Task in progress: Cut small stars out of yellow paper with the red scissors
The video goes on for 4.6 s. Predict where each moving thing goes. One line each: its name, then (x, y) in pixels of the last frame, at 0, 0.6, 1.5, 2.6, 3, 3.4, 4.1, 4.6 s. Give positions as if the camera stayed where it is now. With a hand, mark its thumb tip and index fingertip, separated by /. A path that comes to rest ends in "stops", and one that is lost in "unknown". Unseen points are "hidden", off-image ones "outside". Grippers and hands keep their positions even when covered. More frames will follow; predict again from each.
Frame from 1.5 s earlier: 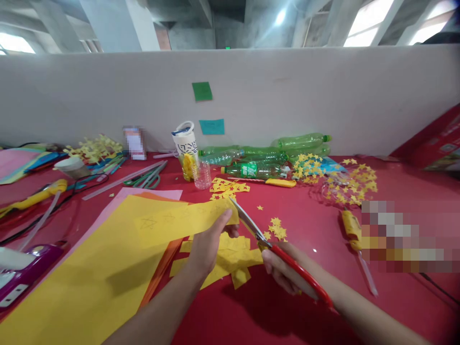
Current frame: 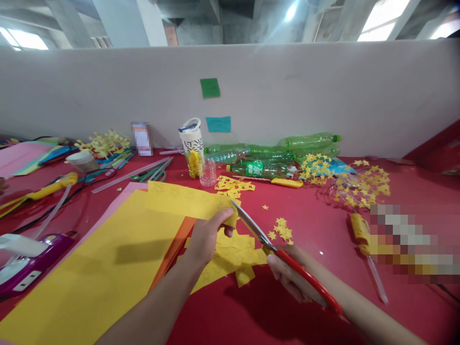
red-handled scissors: (279, 253) (281, 252) (281, 254) (283, 261) (283, 262) (282, 255) (278, 255) (278, 256)
yellow paper strip with drawn stars: (192, 202) (190, 208) (187, 214) (188, 248) (186, 247) (188, 205) (195, 171) (209, 177)
left hand: (230, 209)/(230, 223) (229, 207)/(231, 230) (228, 211)/(225, 231) (239, 213)/(238, 239) (238, 213)/(238, 239) (229, 208)/(237, 223) (228, 203)/(230, 217) (229, 206)/(230, 214)
right hand: (262, 256)/(279, 277) (263, 259)/(279, 277) (266, 257)/(280, 278) (267, 257)/(274, 287) (265, 258)/(273, 286) (260, 254)/(276, 279) stops

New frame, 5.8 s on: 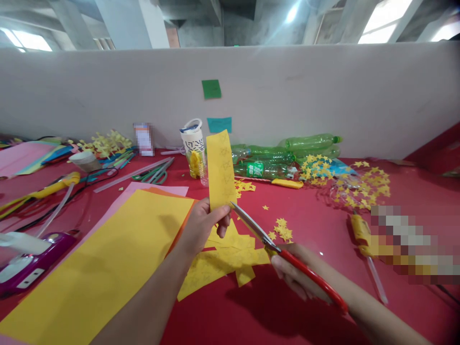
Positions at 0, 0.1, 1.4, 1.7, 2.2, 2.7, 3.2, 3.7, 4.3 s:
yellow paper strip with drawn stars: (221, 172) (222, 172) (224, 173) (224, 173) (225, 173) (227, 172) (209, 173) (213, 176) (202, 180)

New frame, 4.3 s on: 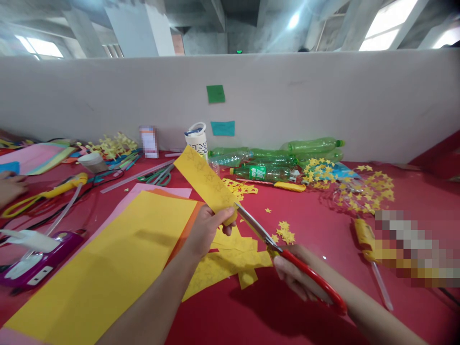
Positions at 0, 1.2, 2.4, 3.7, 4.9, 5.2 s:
yellow paper strip with drawn stars: (206, 182) (203, 200) (238, 169) (264, 185) (266, 190) (265, 190)
left hand: (234, 209)/(234, 218) (239, 211)/(237, 230) (231, 203)/(231, 206) (230, 203)/(231, 210) stops

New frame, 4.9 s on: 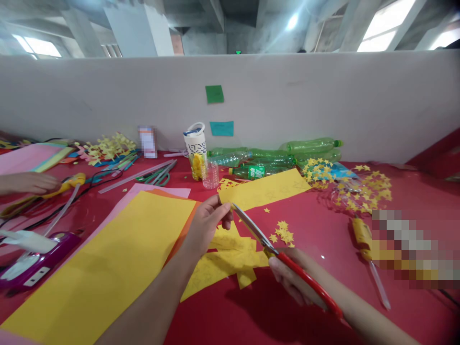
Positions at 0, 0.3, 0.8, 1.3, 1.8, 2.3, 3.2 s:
yellow paper strip with drawn stars: (264, 190) (264, 190) (264, 190) (245, 175) (244, 176) (244, 175) (264, 208)
right hand: (263, 259)/(281, 280) (262, 261)/(281, 281) (262, 262)/(281, 280) (262, 262)/(279, 280) (263, 261)/(276, 280) (262, 258)/(278, 279) (262, 270)/(281, 281)

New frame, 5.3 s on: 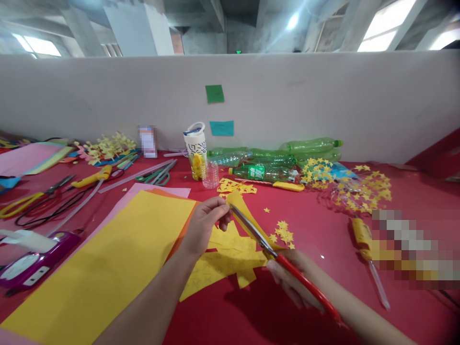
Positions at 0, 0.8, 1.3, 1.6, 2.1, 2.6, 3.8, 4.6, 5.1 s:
yellow paper strip with drawn stars: (244, 214) (247, 200) (250, 199) (249, 201) (250, 202) (240, 227) (240, 223) (230, 229) (225, 230)

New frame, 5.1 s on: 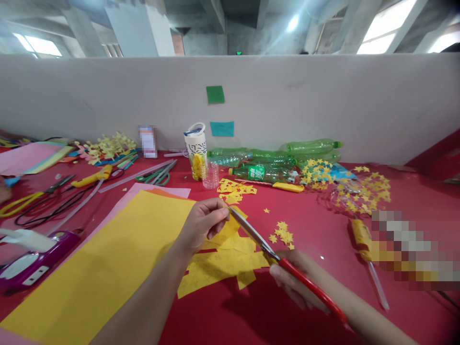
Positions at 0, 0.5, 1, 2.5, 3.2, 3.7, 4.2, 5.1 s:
red-handled scissors: (281, 263) (282, 264) (280, 262) (279, 262) (298, 232) (320, 219) (307, 227) (285, 240)
yellow paper strip with drawn stars: (225, 230) (223, 229) (229, 225) (241, 243) (281, 259) (293, 236) (270, 228) (236, 214)
small yellow paper star: hidden hidden hidden (229, 207) (245, 215) hidden hidden hidden
left hand: (229, 210)/(226, 220) (227, 210)/(223, 220) (227, 209)/(229, 220) (227, 213)/(224, 228) (246, 217)/(245, 229) unknown
right hand: (264, 267)/(282, 284) (262, 274)/(280, 286) (263, 268)/(282, 285) (262, 265)/(279, 283) (283, 239)/(293, 250) (298, 221)/(290, 219) unknown

